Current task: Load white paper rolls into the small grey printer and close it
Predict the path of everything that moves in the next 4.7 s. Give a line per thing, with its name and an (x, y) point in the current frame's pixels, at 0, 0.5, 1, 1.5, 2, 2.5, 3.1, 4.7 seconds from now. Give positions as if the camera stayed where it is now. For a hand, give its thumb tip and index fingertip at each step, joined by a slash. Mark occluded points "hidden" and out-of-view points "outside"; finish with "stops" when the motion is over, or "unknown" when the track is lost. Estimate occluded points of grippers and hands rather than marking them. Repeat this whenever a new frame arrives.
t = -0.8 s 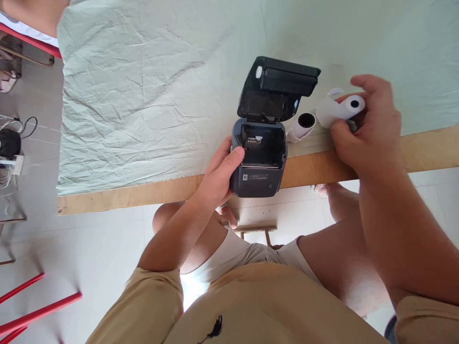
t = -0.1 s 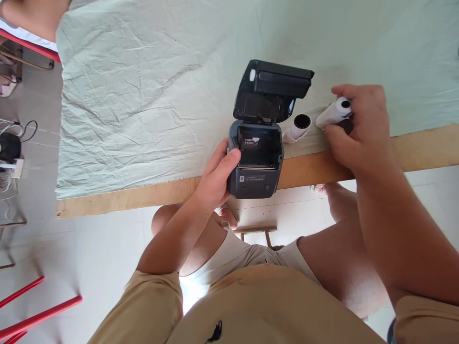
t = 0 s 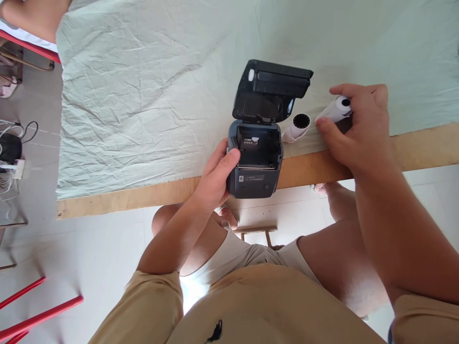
small grey printer: (257, 149) (256, 149) (252, 148) (258, 151) (256, 159) (255, 158) (254, 156) (257, 151)
thick white paper roll: (334, 111) (288, 143) (256, 156) (259, 164) hidden hidden hidden (356, 103)
left hand: (241, 143)/(245, 150) (240, 141)/(245, 143) (244, 147)/(247, 145) (256, 177)/(239, 126) (253, 173)/(241, 136) (252, 161)/(247, 145) (229, 131)/(236, 159) (247, 144)/(249, 147)
right hand: (317, 128)/(326, 93) (285, 141)/(275, 128) (263, 158)/(256, 169) (300, 144)/(304, 101) (263, 159)/(304, 180) (256, 167)/(292, 179) (262, 177)/(289, 181) (278, 149)/(279, 119)

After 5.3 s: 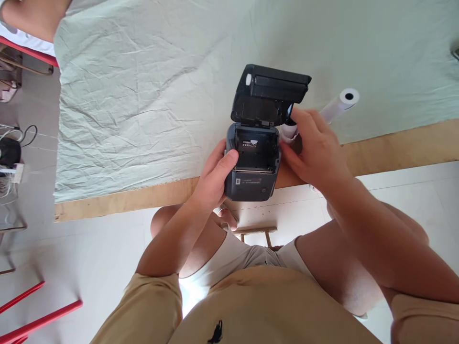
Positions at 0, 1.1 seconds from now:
thin white paper roll with wide black core: (288, 129) (257, 153)
right hand: (283, 142)/(277, 114) (273, 146)/(258, 158)

